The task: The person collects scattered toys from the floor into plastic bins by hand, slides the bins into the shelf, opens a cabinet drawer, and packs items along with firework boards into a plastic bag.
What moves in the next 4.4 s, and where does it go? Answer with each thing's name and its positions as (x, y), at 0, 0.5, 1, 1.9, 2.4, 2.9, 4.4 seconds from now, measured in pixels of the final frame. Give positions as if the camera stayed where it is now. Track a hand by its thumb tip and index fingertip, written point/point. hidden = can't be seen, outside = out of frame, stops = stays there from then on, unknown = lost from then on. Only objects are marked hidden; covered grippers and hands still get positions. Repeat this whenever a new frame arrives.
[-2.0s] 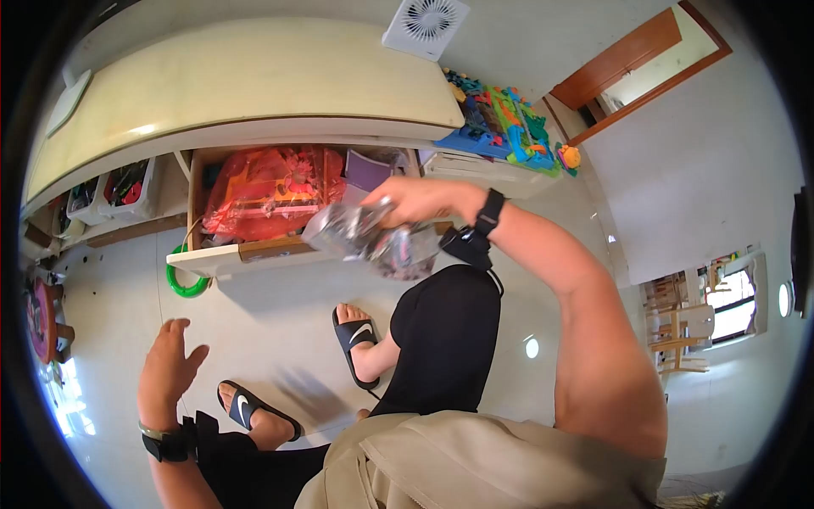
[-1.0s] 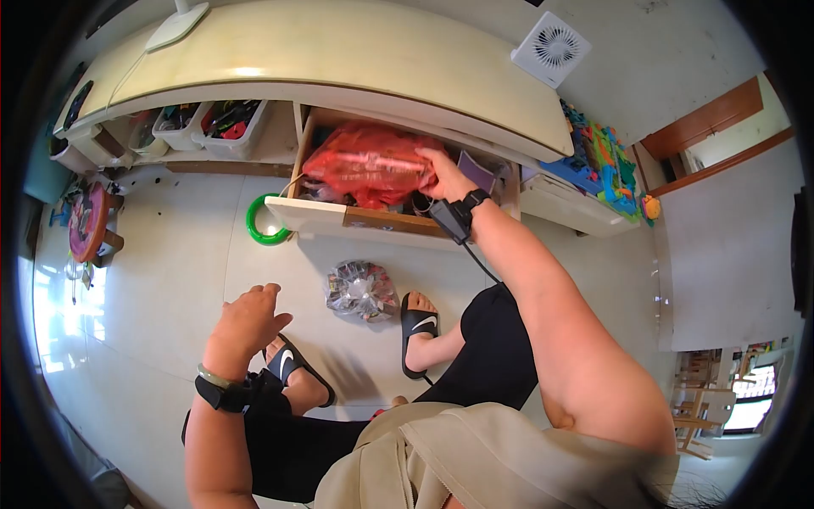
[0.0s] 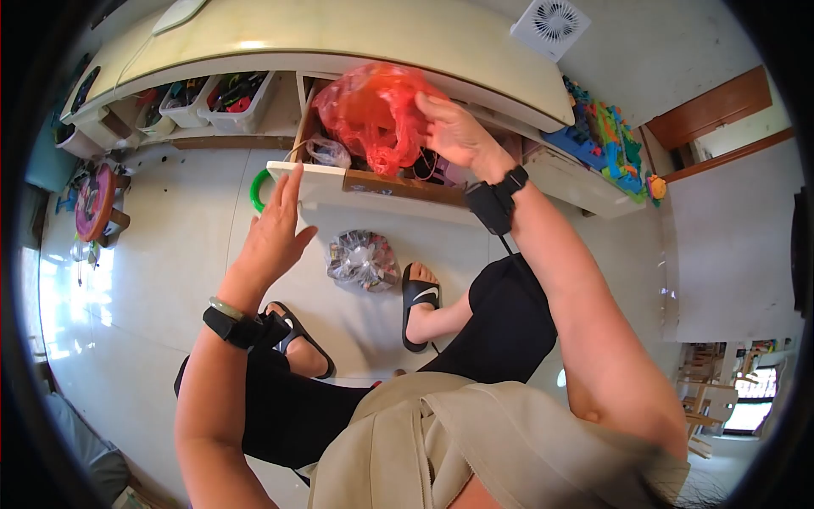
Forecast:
red plastic bag with boxes inside: (375, 115) (287, 146) (319, 138) (262, 256) (313, 287) (340, 238) (380, 232)
purple toy case: (458, 171) (458, 171) (458, 171) (458, 171) (458, 171) (458, 161) (422, 118)
tangled bundle of white and black cables: (430, 165) (430, 165) (430, 165) (430, 165) (430, 165) (430, 165) (376, 135)
left hand: (309, 227)/(298, 165) (269, 143)/(258, 121) (238, 113)/(249, 100) (171, 219)/(180, 194) (273, 270)/(279, 254) (301, 244)/(305, 232) (328, 263)/(331, 234)
right hand: (421, 91)/(404, 93) (243, 119)/(242, 129) (358, 153)/(363, 122) (351, 217)/(357, 210) (378, 286)/(367, 282) (442, 145)/(441, 137) (404, 144)/(393, 134)

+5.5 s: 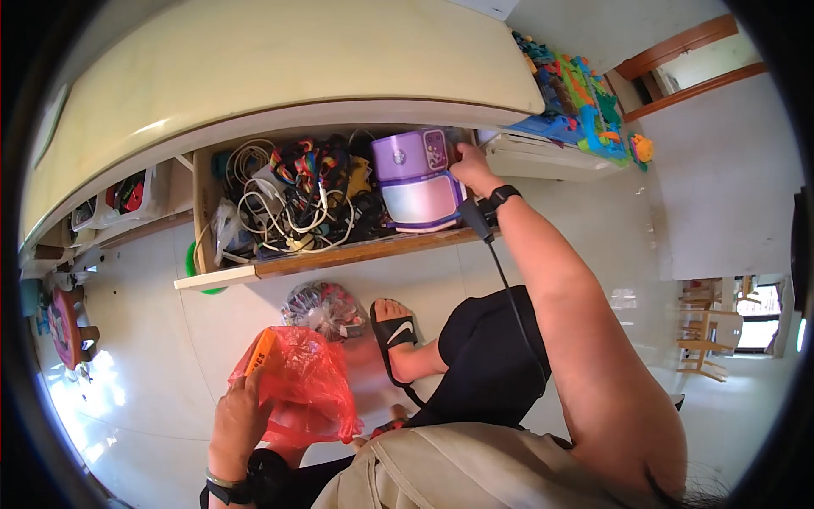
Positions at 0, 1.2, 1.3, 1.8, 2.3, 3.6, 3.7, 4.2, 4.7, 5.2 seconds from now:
red plastic bag with boxes inside: (300, 384) (308, 408) (306, 407) (293, 428) (274, 414) (289, 424) (289, 426) (288, 428) stops
left hand: (272, 403)/(258, 368) (276, 412)/(263, 383) (269, 409)/(259, 382) (254, 404)/(241, 379) (221, 437)/(205, 405) (248, 498)/(252, 472) (248, 498)/(253, 473) (250, 505)/(246, 473) (253, 507)/(249, 474) (248, 502)/(241, 469)
right hand: (449, 163)/(447, 151) (512, 156)/(490, 146) (512, 155)/(489, 147) (350, 272)/(339, 256) (368, 382)/(348, 383) (346, 407)/(329, 410) (341, 409)/(321, 414) (355, 400)/(331, 409) (323, 405)/(308, 398) (349, 413)/(316, 417)

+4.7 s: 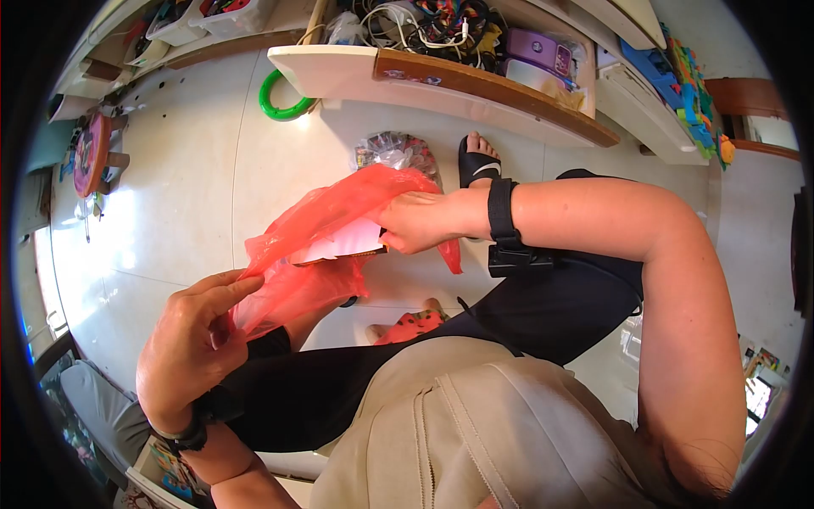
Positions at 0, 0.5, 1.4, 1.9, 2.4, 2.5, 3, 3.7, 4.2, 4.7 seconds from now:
red plastic bag with boxes inside: (331, 239) (327, 240) (316, 185) (297, 166) (296, 158) (289, 165) (281, 169) (293, 204) (222, 220) (227, 235)
left hand: (232, 339)/(253, 279) (228, 326)/(247, 263) (260, 265)/(267, 191) (194, 245)/(181, 237) (211, 206)/(195, 237) (212, 218)/(195, 236) (172, 233)/(177, 178) (176, 253)/(192, 216) (204, 223)/(197, 206) (189, 215)/(188, 201)
right hand: (387, 232)/(370, 221) (410, 259)/(366, 255) (449, 164)/(435, 156) (465, 113)/(443, 109) (413, 135)/(415, 133) (412, 165)/(418, 163) (423, 159)/(434, 156) (474, 234)/(463, 233) (468, 185)/(446, 184) (474, 133)/(444, 129)

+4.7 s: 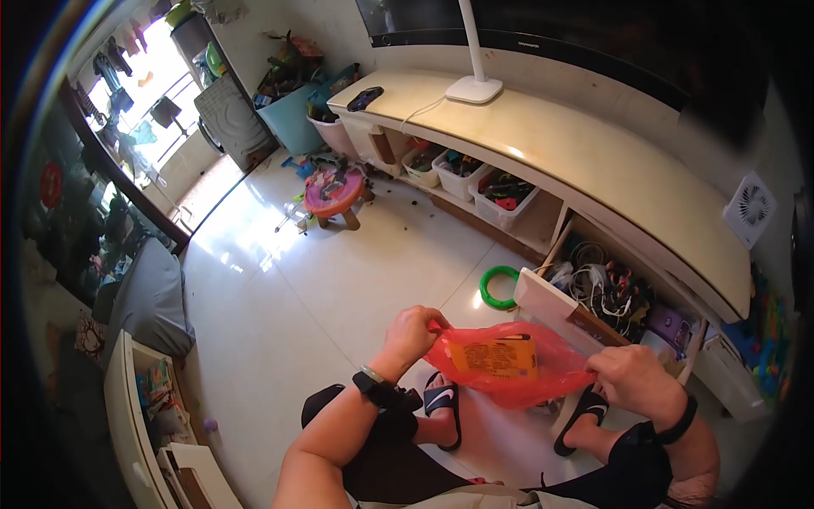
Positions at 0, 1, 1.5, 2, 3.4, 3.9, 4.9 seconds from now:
red plastic bag with boxes inside: (506, 363) (502, 341) (503, 338) (498, 337) (502, 343) stops
left hand: (439, 328)/(444, 320) (419, 330)/(442, 305) (423, 307)/(419, 281) (480, 322)/(486, 297) (168, 313)/(181, 315) (148, 182)/(158, 182) (213, 81)/(219, 86)
right hand: (605, 373)/(597, 368) (619, 360)/(609, 358) (617, 366)/(615, 355) (579, 425)/(569, 405) (296, 213)/(304, 219) (216, 124)/(220, 127) (235, 97)/(239, 98)

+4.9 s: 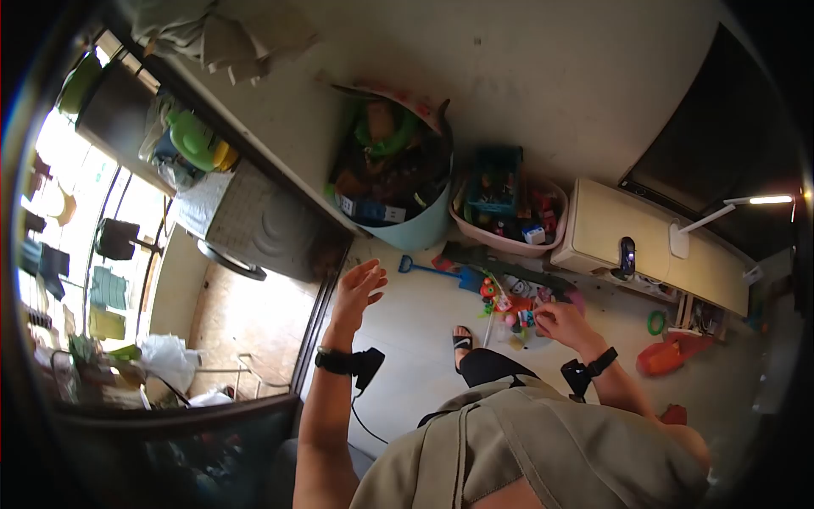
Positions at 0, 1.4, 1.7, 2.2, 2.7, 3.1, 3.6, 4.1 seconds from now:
cardboard firework board with red wheels: (392, 99) (402, 44) (523, 78) (636, 390) (680, 403) (678, 404) (700, 388) (678, 376)
cardboard firework board with red wheels and price tag: hidden hidden hidden hidden (679, 373) (666, 388) (673, 385) (647, 392)
left hand: (378, 267)/(378, 261) (362, 37)/(367, 34) (435, 72)/(438, 63) (637, 348)/(637, 349) (666, 381)/(664, 382) (664, 386)/(662, 386) (659, 391)/(659, 390) (651, 399)/(647, 400)
right hand: (539, 316)/(536, 311) (488, 362)/(492, 358) (512, 440)/(515, 436) (598, 504)/(599, 501) (642, 495)/(641, 493) (689, 434)/(685, 431) (686, 398)/(682, 400) (679, 382)/(675, 381)

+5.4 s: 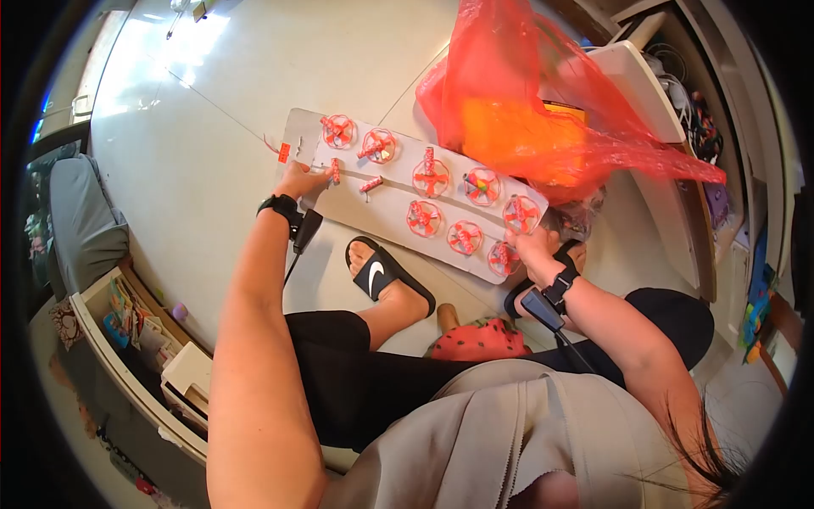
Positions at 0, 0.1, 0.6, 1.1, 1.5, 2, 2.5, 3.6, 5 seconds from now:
cardboard firework board with red wheels: (420, 197) (421, 199) (456, 235) (473, 260) (469, 269) (486, 238) (490, 228) (524, 238) (568, 242)
cardboard firework board with red wheels and price tag: (299, 143) (296, 143) (346, 231) stops
left hand: (330, 170)/(306, 165) (325, 177)/(306, 168) (387, 245)/(393, 228) (479, 294)/(472, 286) (492, 319)/(475, 295) (400, 192)/(431, 207) (416, 179)/(435, 194) (448, 164)/(460, 157) (525, 219)/(514, 160)
right hand: (507, 233)/(525, 230) (508, 225)/(514, 221) (517, 241)/(514, 220) (508, 259)/(490, 257) (495, 257)/(485, 245) (556, 222)/(542, 196) (566, 219)/(547, 194) (577, 240)/(573, 200) (621, 238)/(618, 194)

